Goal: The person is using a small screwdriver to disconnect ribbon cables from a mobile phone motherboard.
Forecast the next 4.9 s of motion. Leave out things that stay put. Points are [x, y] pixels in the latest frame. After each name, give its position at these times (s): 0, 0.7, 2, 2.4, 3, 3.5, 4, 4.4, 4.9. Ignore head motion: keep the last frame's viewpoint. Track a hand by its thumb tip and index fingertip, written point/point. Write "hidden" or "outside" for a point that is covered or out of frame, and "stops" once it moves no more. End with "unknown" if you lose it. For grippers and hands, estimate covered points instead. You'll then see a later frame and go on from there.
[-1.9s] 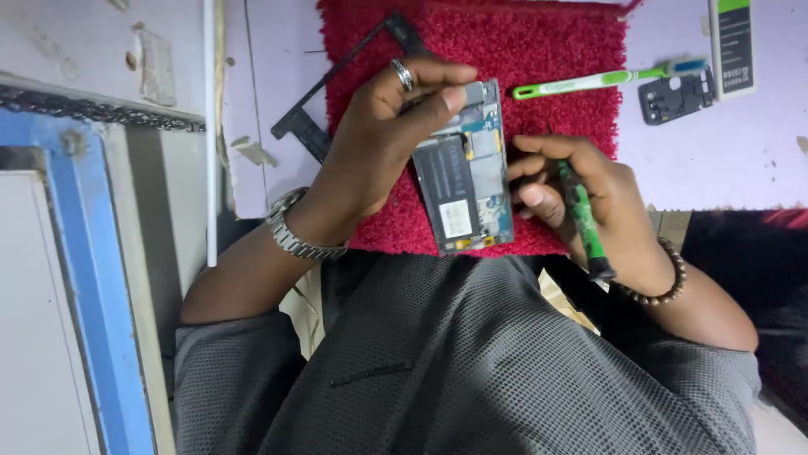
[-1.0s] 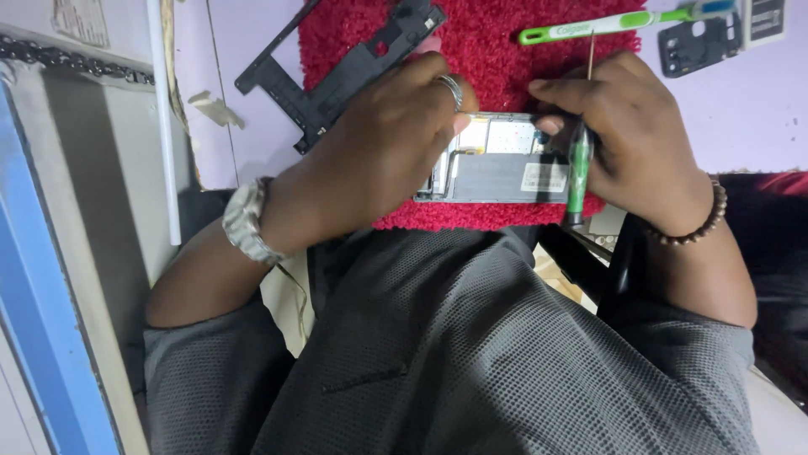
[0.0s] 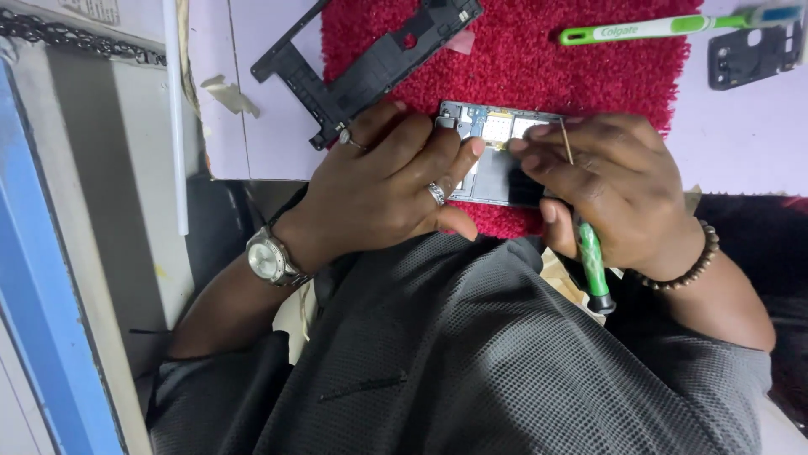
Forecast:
small green and black screwdriver: [587, 240] [561, 235] [512, 233] [526, 231] [563, 229] [570, 233] [610, 208] [588, 217] [576, 215]
black plastic phone midframe: [364, 72] [364, 72] [364, 72] [364, 72] [364, 72] [364, 72] [364, 72] [352, 70] [346, 70]
left hand: [483, 247]/[478, 141] [481, 233]/[471, 147] [489, 220]/[469, 138] [489, 216]/[461, 136] [488, 212]/[464, 139] [478, 192]/[458, 143] [463, 167]/[452, 167] [459, 155]/[461, 131] [444, 141]/[448, 112]
right hand: [545, 204]/[536, 177] [517, 227]/[513, 183] [489, 205]/[481, 168] [483, 206]/[479, 161] [533, 201]/[535, 166] [528, 186]/[516, 172] [558, 164]/[550, 149] [544, 169]/[534, 153] [533, 170]/[527, 151]

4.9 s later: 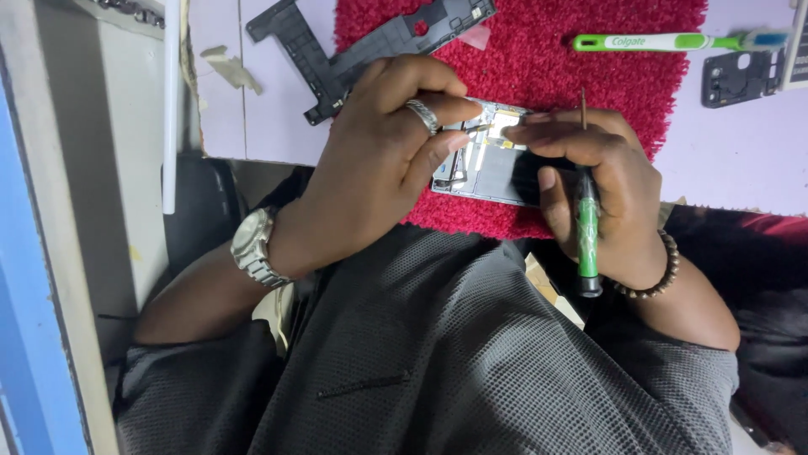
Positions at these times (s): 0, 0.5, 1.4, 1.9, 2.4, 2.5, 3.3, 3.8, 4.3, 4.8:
opened mobile phone with exposed motherboard: [521, 154] [521, 156] [540, 165] [535, 169] [528, 162] [531, 162] [526, 161] stops
small green and black screwdriver: [587, 215] [587, 213] [540, 213] stops
black plastic phone midframe: [369, 52] [347, 33] [363, 52] stops
left hand: [464, 134]/[470, 104] [423, 164]/[474, 98] [471, 168]/[479, 93] [472, 156]/[468, 173] [457, 141]/[466, 110] [450, 131]/[469, 121] [467, 164]/[468, 137] [482, 182]/[451, 148] [473, 176]/[472, 134] [476, 173]/[461, 158]
right hand: [548, 168]/[543, 149] [546, 166]/[544, 150] [469, 214]/[538, 144] [467, 212]/[532, 156] [466, 213]/[536, 146] [468, 214]/[537, 146] [466, 212]/[536, 150] [473, 217]/[533, 157] [464, 217]/[531, 158] [463, 218]/[530, 158]

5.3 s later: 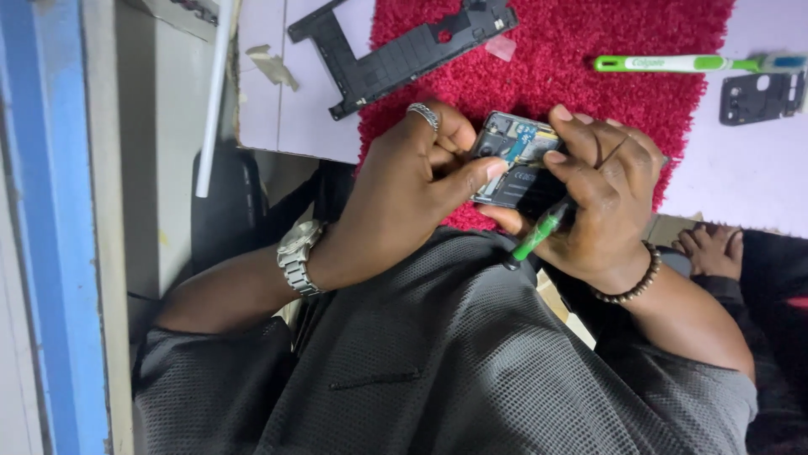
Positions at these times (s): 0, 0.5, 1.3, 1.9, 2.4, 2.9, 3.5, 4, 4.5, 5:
small green and black screwdriver: [554, 217] [553, 222] [555, 226] [556, 224] [550, 229] [559, 232] [556, 229] [550, 232] [542, 232] [534, 242]
left hand: [499, 168]/[468, 150] [497, 170]/[461, 157] [491, 165]/[476, 164] [508, 175]/[499, 104] [516, 179]/[509, 115] [515, 176]/[508, 124] [511, 171]/[502, 127] [514, 166]/[504, 127] [509, 169]/[500, 131] [507, 171]/[497, 133]
right hand: [488, 218]/[553, 163] [489, 218]/[556, 169] [492, 218]/[563, 175] [499, 222]/[562, 172] [496, 229]/[550, 181] [485, 247]/[546, 172] [524, 186]/[539, 169] [520, 183]/[542, 172] [520, 183]/[536, 169] [522, 177]/[523, 172]

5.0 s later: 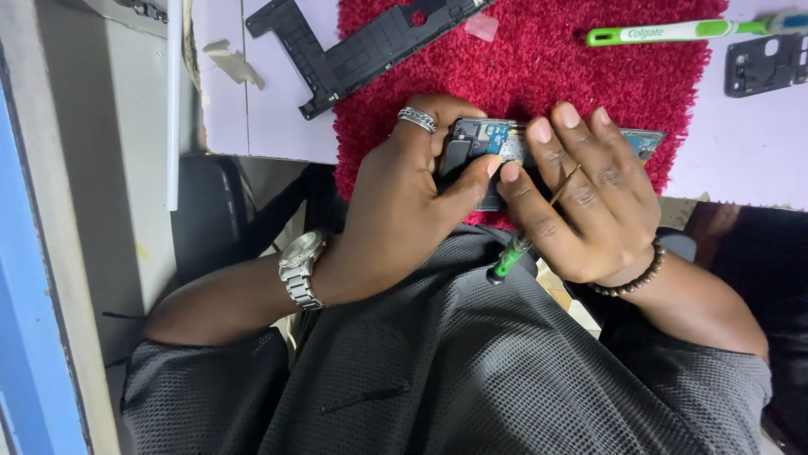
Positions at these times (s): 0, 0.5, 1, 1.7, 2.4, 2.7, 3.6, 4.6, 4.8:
opened mobile phone with exposed motherboard: [530, 168] [531, 164] [531, 168] [536, 168] [536, 193] [528, 207] [477, 214] [445, 223] [445, 221]
small green and black screwdriver: [524, 240] [521, 233] [527, 240] [529, 243] [555, 246] [546, 256] [797, 287] [680, 106] [673, 103]
left hand: [492, 165]/[478, 123] [480, 145]/[482, 129] [475, 146]/[481, 129] [492, 167]/[492, 114] [479, 177]/[496, 136] [476, 191]/[495, 153] [479, 139]/[489, 134] [475, 154]/[492, 139] [475, 151]/[493, 138]
right hand: [509, 170]/[509, 165] [502, 166]/[505, 160] [503, 182]/[509, 160] [505, 178]/[509, 149] [487, 232]/[595, 155] [481, 240]/[583, 175] outside/[749, 135] [594, 123]/outside [603, 125]/[736, 110]

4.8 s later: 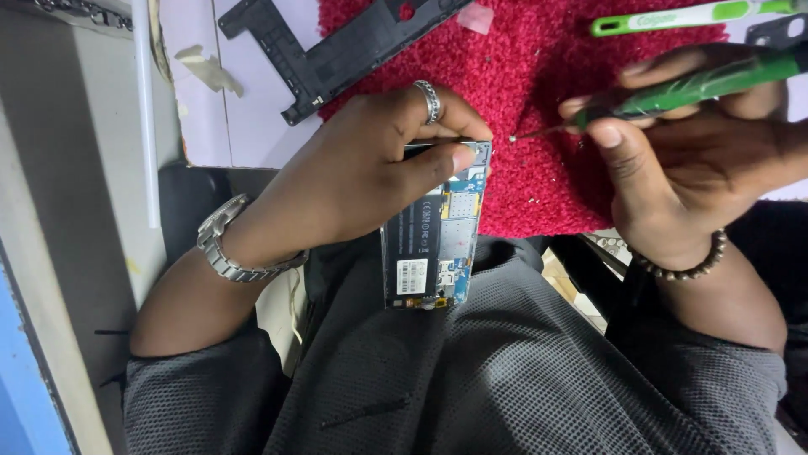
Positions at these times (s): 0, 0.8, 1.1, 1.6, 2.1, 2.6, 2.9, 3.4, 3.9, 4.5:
small green and black screwdriver: [682, 92] [680, 95] [683, 93] [736, 129] [544, 150] [596, 111] [568, 105] [570, 129] [660, 98] [684, 181]
right hand: [604, 117]/[755, 101] [600, 118]/[771, 92] [605, 115]/[775, 92] [698, 124]/[745, 74] [521, 155]/[532, 137] [521, 137]/[532, 124] [502, 130]/[503, 131] [495, 148]/[526, 128] [624, 104]/[583, 103] [770, 232]/[803, 175]

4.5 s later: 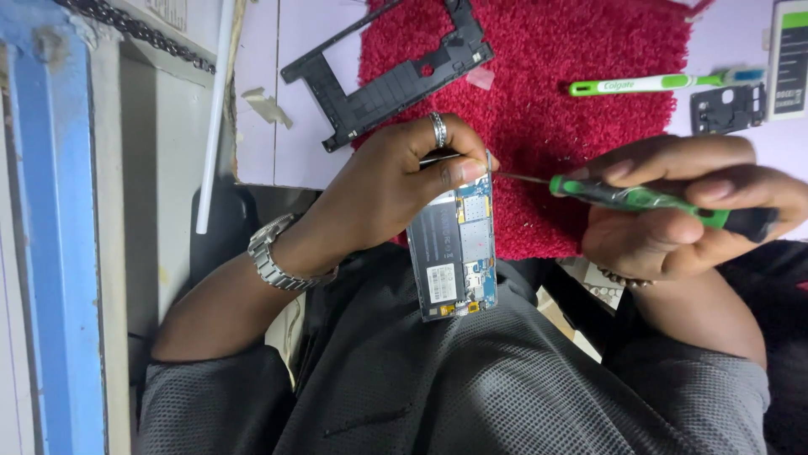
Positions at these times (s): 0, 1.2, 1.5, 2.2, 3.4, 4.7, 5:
small green and black screwdriver: [638, 198] [636, 175] [630, 166] [609, 162] [605, 172] stops
left hand: [478, 167]/[486, 168] [470, 153]/[495, 144] [462, 153]/[487, 144] [463, 150]/[484, 152] [465, 150]/[477, 161] stops
right hand: [697, 232]/[718, 194] [703, 195]/[706, 165] [683, 174]/[692, 151] [662, 168]/[673, 146] [654, 186]/[671, 158] [654, 188]/[667, 160] [652, 196]/[663, 163]

